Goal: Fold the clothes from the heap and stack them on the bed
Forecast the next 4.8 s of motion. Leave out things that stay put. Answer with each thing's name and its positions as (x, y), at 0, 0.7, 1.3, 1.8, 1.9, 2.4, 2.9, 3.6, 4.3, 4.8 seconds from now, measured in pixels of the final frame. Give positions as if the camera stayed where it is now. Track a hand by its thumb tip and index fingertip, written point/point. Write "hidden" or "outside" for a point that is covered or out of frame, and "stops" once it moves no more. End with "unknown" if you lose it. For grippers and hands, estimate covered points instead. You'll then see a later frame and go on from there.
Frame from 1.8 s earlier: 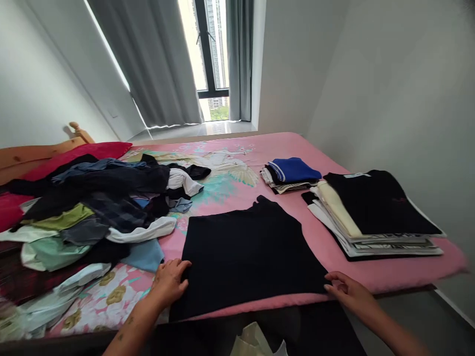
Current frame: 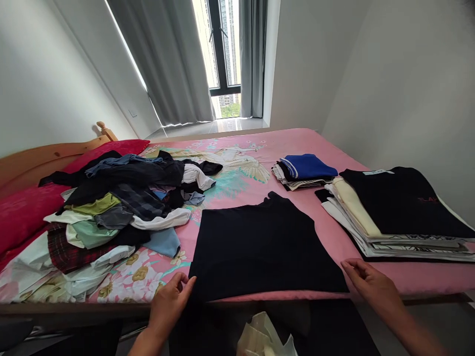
black shirt: (261, 251) (262, 250) (246, 242) (246, 239) (247, 239) (250, 255) (250, 261) (253, 256) (265, 249) (259, 249)
left hand: (196, 278)/(189, 286) (220, 283)/(211, 258) (209, 218)/(211, 213) (207, 212)/(210, 211) (205, 212)/(209, 211) (196, 245)/(205, 245) (196, 252)/(204, 251) (270, 261)/(272, 240) (291, 218)/(294, 219) (287, 250)/(299, 240)
right hand: (342, 264)/(343, 267) (292, 265)/(285, 248) (268, 203)/(264, 200) (269, 202)/(266, 200) (271, 200)/(268, 198) (293, 236)/(287, 236) (294, 244)/(285, 242) (305, 244)/(300, 243) (295, 252)/(287, 233) (306, 236)/(295, 221)

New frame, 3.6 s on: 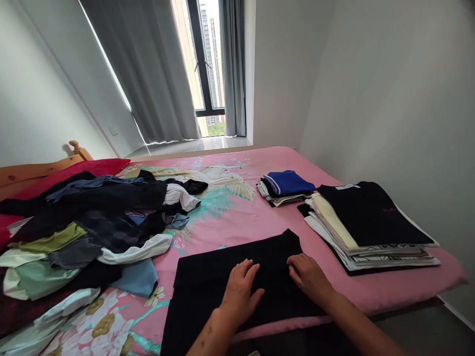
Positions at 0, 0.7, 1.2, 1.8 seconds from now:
black shirt: (241, 287) (253, 277) (248, 276) (249, 276)
left hand: (259, 291)/(260, 266) (277, 239)/(280, 240) (277, 275)/(287, 262) (263, 270)/(276, 266)
right hand: (293, 267)/(288, 266) (284, 277)/(275, 255) (294, 256)/(282, 241) (295, 254)/(286, 236)

